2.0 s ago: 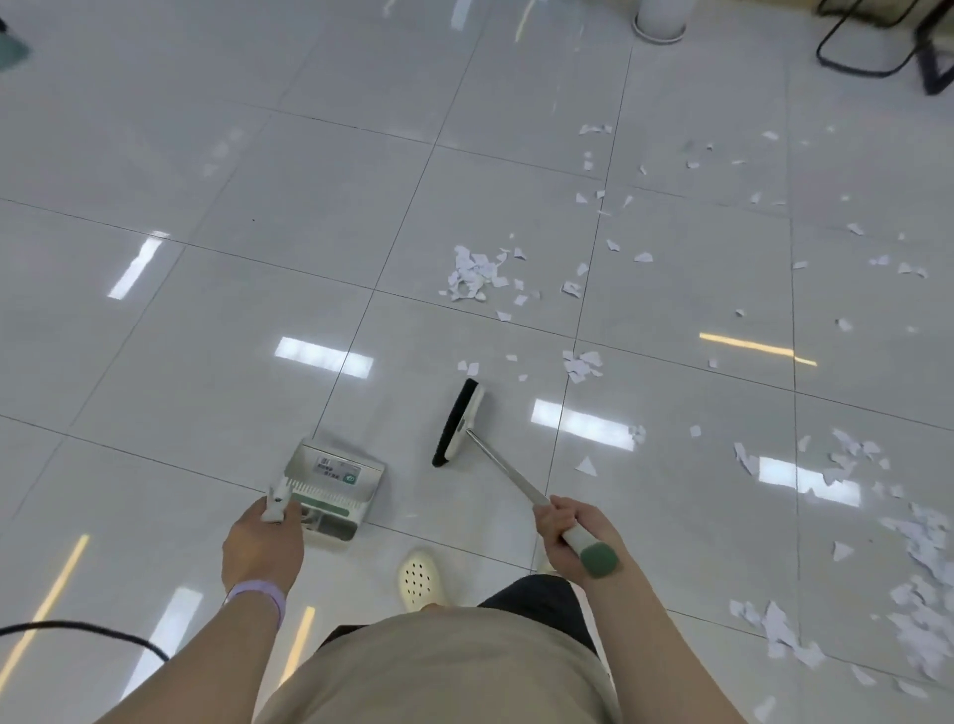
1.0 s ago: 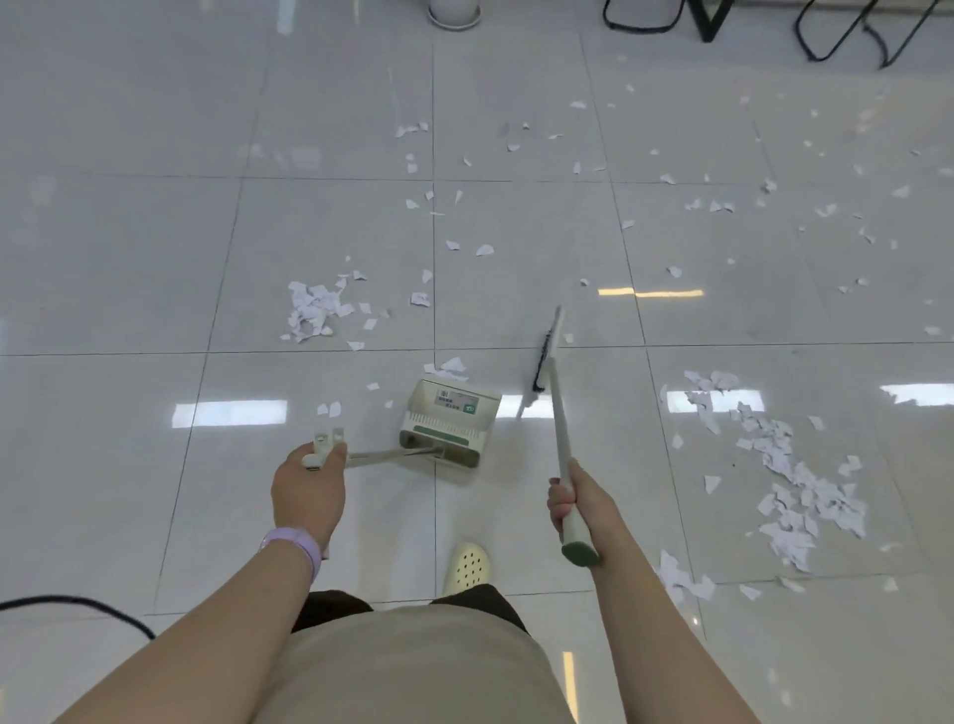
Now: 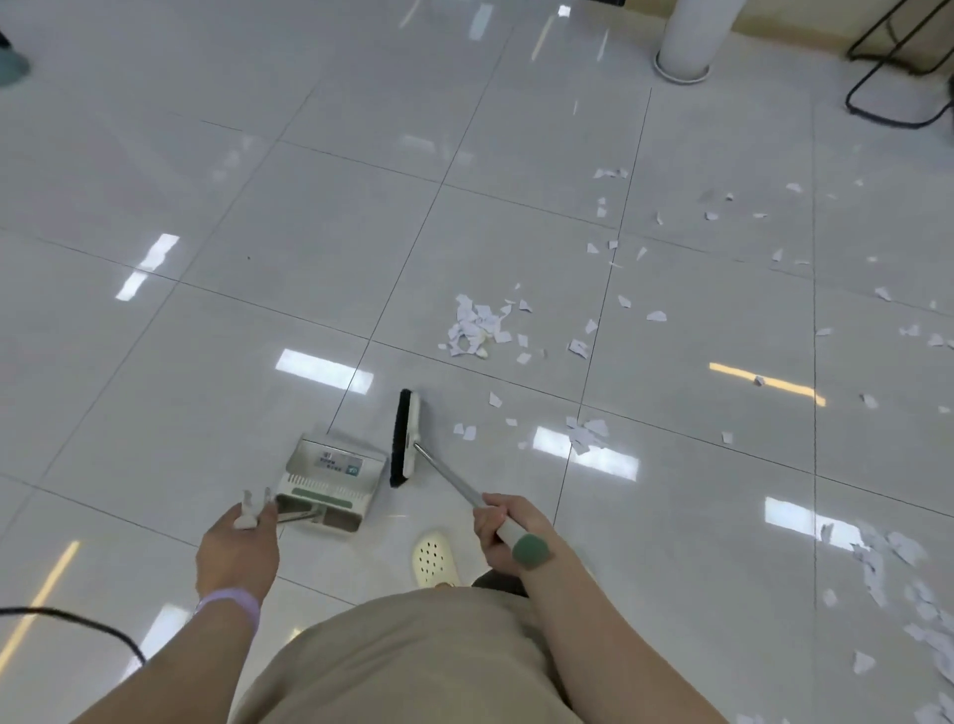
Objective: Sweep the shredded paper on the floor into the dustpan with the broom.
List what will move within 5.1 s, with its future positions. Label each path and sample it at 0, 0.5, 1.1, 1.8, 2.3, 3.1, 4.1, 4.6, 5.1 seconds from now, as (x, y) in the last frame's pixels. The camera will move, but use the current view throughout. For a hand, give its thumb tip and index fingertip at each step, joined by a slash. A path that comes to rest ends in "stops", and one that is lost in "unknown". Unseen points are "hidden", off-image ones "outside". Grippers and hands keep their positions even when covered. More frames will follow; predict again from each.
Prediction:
broom with green-tipped handle: (447, 475) (683, 475) (863, 474) (494, 307) (392, 283) (646, 288) (667, 196) (507, 148) (610, 187)
long-handled white dustpan: (328, 485) (549, 439) (628, 416) (457, 343) (323, 344) (514, 274) (590, 210) (459, 174) (498, 153)
pile of shredded white paper: (475, 327) (475, 327) (475, 327) (475, 327) (475, 327) (633, 254) (871, 419) stops
left hand: (271, 502)/(269, 510) (491, 446)/(482, 448) (559, 415)/(551, 420) (403, 353)/(402, 379) (273, 361)/(277, 383) (469, 276)/(469, 295) (528, 203)/(524, 224) (417, 160)/(412, 181) (477, 140)/(472, 154)
right hand: (476, 504)/(480, 511) (699, 525)/(701, 532) (823, 512)/(823, 517) (528, 341)/(521, 357) (411, 296)/(409, 308) (692, 315)/(681, 322) (660, 231)/(663, 237) (524, 170)/(521, 176) (641, 214)/(634, 219)

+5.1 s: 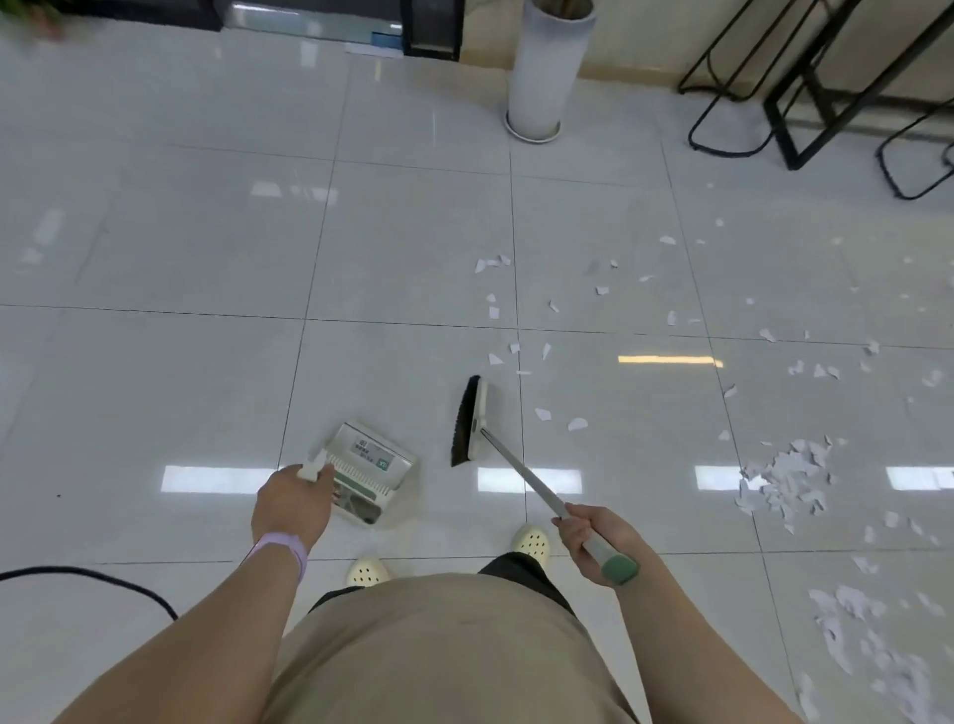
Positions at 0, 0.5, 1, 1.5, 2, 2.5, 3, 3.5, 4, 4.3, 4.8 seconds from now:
broom with green-tipped handle: (519, 466) (777, 463) (652, 340) (482, 294) (558, 302) (712, 306) (689, 245) (524, 132) (521, 152) (592, 172) (708, 215)
long-handled white dustpan: (362, 472) (562, 400) (560, 365) (428, 312) (455, 288) (571, 268) (584, 226) (502, 164) (447, 159) (472, 140) (583, 143)
left hand: (327, 467)/(325, 491) (499, 399)/(493, 431) (499, 362)/(496, 389) (393, 304)/(386, 324) (413, 280)/(405, 300) (516, 249)/(507, 267) (527, 208)/(519, 233) (454, 168)/(453, 199) (397, 145)/(394, 159) (435, 128)/(431, 142) (531, 131)/(525, 144)
right hand: (566, 508)/(559, 519) (755, 502)/(753, 504) (651, 384)/(656, 398) (497, 329)/(496, 329) (595, 331)/(589, 335) (692, 332)/(694, 332) (667, 286)/(665, 292) (534, 166)/(539, 167) (532, 170)/(533, 172) (614, 192)/(613, 195) (736, 234)/(736, 232)

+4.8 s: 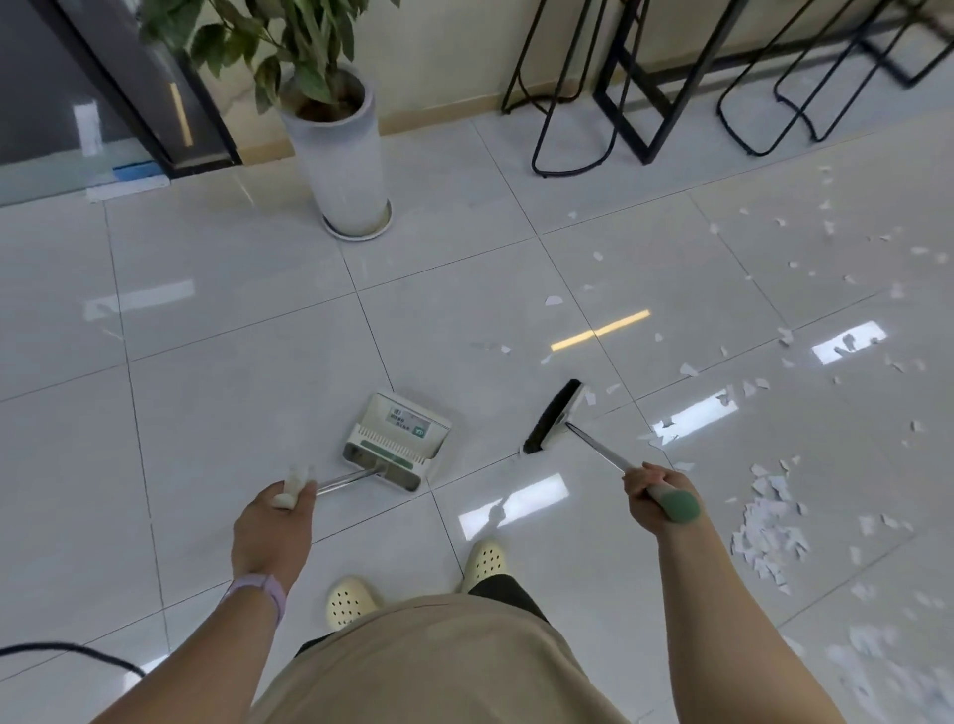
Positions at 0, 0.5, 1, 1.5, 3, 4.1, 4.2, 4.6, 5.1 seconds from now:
broom with green-tipped handle: (598, 446) (687, 497) (445, 517) (281, 620) (585, 355) (478, 250) (494, 249) (578, 276) (721, 309)
long-handled white dustpan: (396, 442) (425, 468) (275, 552) (154, 689) (494, 361) (404, 271) (408, 272) (449, 269) (520, 252)
left hand: (310, 481)/(309, 498) (356, 504)/(354, 517) (219, 606)/(228, 629) outside (441, 364)/(443, 387) (382, 241)/(367, 247) (372, 235)/(355, 240) (402, 227)/(383, 246) (487, 230)/(467, 245)
right hand: (641, 476)/(641, 471) (630, 514)/(632, 526) (472, 594)/(488, 582) (328, 615)/(329, 618) (579, 407)/(585, 413) (501, 265)/(497, 272) (516, 264)/(515, 268) (605, 300)/(605, 301) (737, 334)/(740, 335)

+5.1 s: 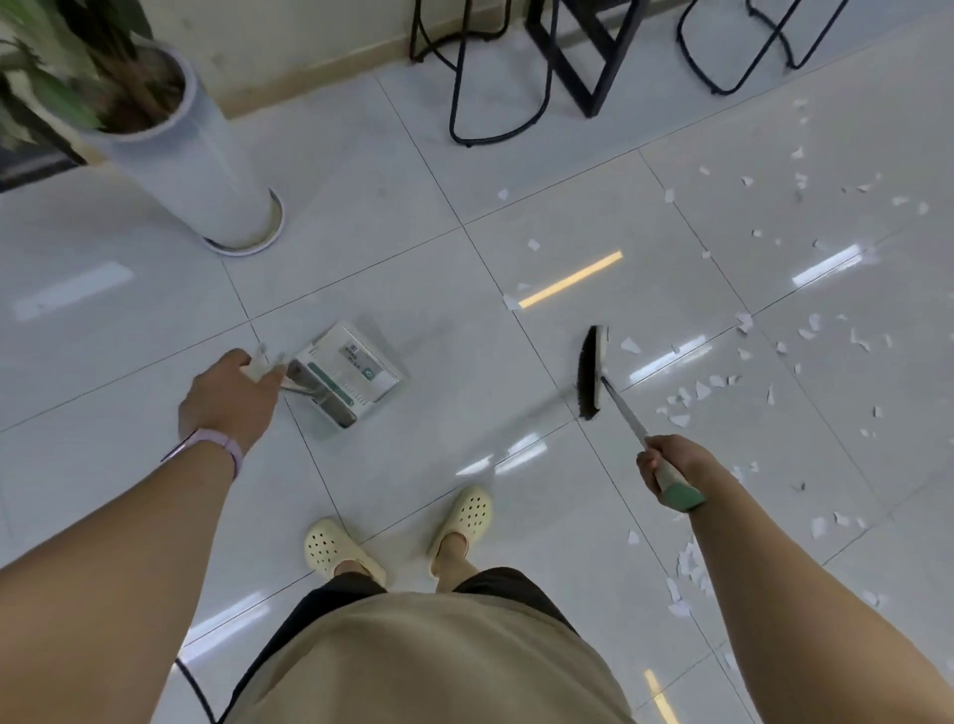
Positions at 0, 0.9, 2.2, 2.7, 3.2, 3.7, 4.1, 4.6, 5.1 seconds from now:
broom with green-tipped handle: (625, 411) (514, 263) (628, 226) (490, 73) (617, 102) (787, 162) (780, 169) (778, 269) (694, 342)
long-handled white dustpan: (344, 375) (434, 257) (395, 191) (444, 152) (518, 91) (650, 87) (698, 97) (716, 126) (723, 183)
left hand: (283, 361)/(261, 381) (362, 242)/(349, 268) (381, 186)/(366, 203) (384, 136)/(375, 162) (470, 87)/(465, 109) (595, 63)/(585, 83) (647, 71)/(633, 88) (693, 99)/(674, 109) (714, 143)/(684, 152)
right hand: (643, 446)/(645, 451) (522, 325)/(527, 329) (577, 254)/(583, 263) (498, 133)/(512, 123) (637, 136)/(644, 132) (736, 201)/(734, 203) (757, 206)/(762, 207) (722, 274)/(727, 277) (678, 330)/(678, 337)

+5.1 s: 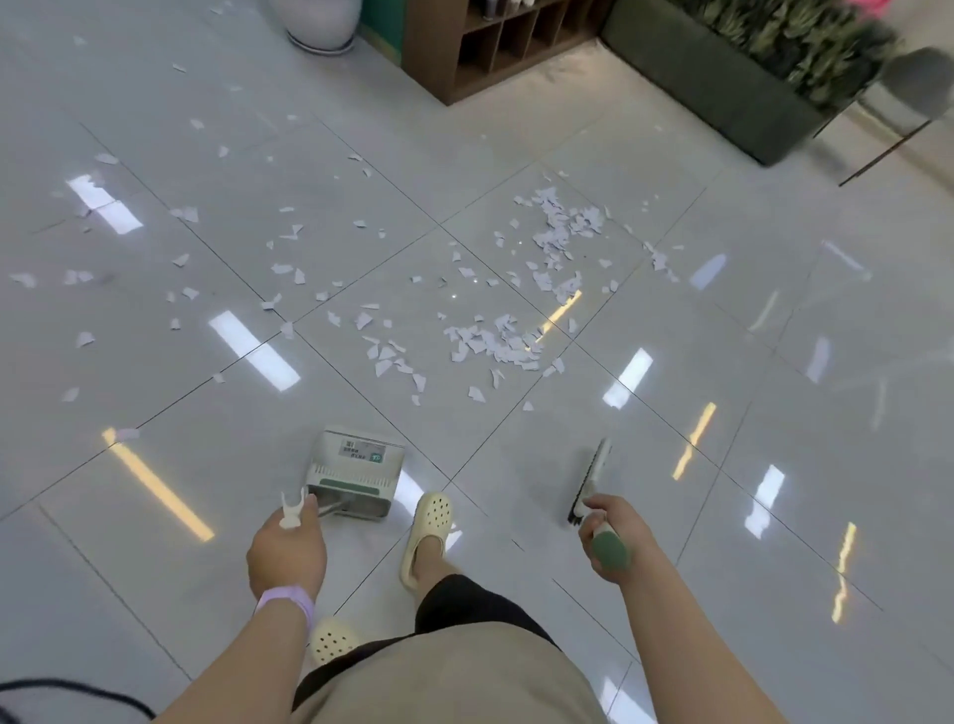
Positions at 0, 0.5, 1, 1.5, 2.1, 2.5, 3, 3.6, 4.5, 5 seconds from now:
broom with green-tipped handle: (592, 493) (477, 399) (385, 276) (461, 300) (557, 391) (549, 356) (472, 261) (546, 255) (642, 300) (541, 205)
long-handled white dustpan: (355, 473) (387, 393) (329, 346) (357, 315) (414, 322) (430, 300) (453, 277) (459, 276) (515, 234) (502, 196)
pile of shredded white paper: (495, 343) (495, 343) (495, 343) (495, 343) (495, 343) (495, 343) (419, 291) (295, 259) stops
left hand: (304, 497)/(315, 529) (320, 423)/(326, 452) (281, 391)/(293, 416) (317, 312)/(313, 336) (369, 314)/(357, 329) (402, 312)/(396, 329) (434, 266)/(431, 278) (425, 256)/(421, 271) (504, 197)/(495, 212) (479, 173)/(473, 187)
right hand: (583, 508)/(591, 508) (444, 438)/(452, 428) (406, 311)/(415, 310) (470, 342)/(469, 348) (529, 422)/(541, 424) (528, 379)/(535, 381) (469, 304)/(475, 298) (563, 309)/(570, 297) (634, 321)/(646, 316) (525, 229)/(520, 225)

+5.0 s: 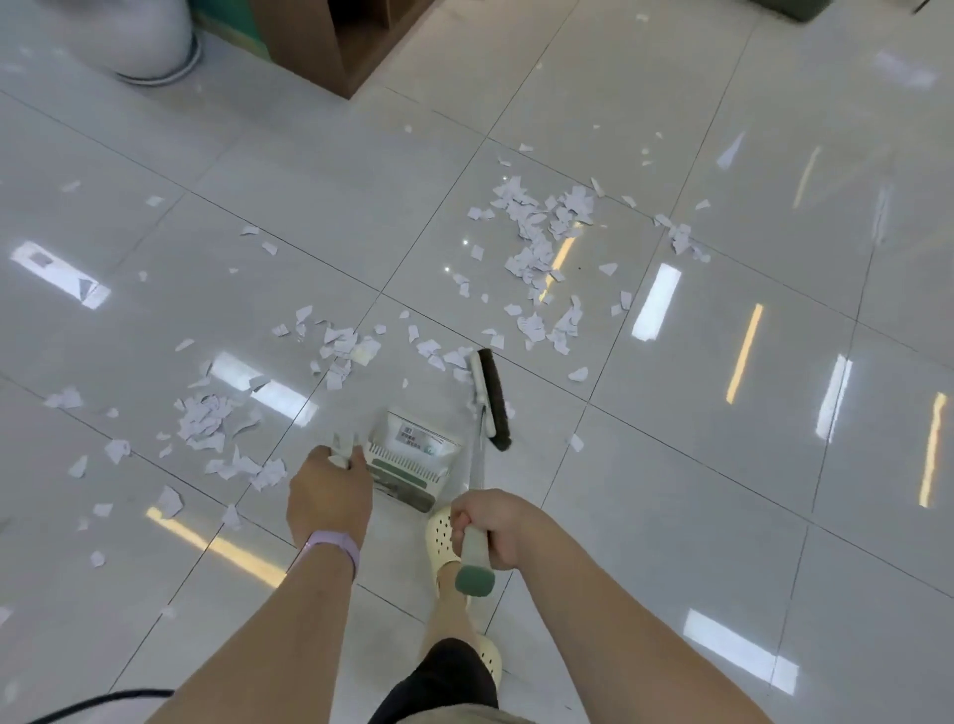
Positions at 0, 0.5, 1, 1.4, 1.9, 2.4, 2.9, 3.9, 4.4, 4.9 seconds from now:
broom with green-tipped handle: (479, 451) (488, 358) (711, 443) (622, 480) (579, 378) (661, 501) (657, 453) (674, 466) (757, 503) (805, 370)
long-handled white dustpan: (407, 461) (400, 430) (463, 416) (476, 408) (457, 401) (460, 407) (469, 413) (506, 425) (548, 396) (581, 346)
left hand: (353, 442)/(351, 472) (330, 427)/(320, 447) (415, 422)/(407, 447) (407, 397)/(401, 426) (408, 397)/(403, 419) (415, 402)/(407, 419) (414, 402)/(404, 422) (447, 431)/(435, 449) (505, 392)/(498, 410) (537, 320)/(528, 340)
right hand: (458, 529)/(450, 517) (526, 422)/(544, 419) (705, 482)/(706, 484) (615, 564)/(627, 547) (610, 483)/(634, 474) (638, 593)/(661, 583) (649, 580)/(681, 586) (660, 598)/(694, 601) (740, 607)/(757, 605) (791, 428)/(801, 425)

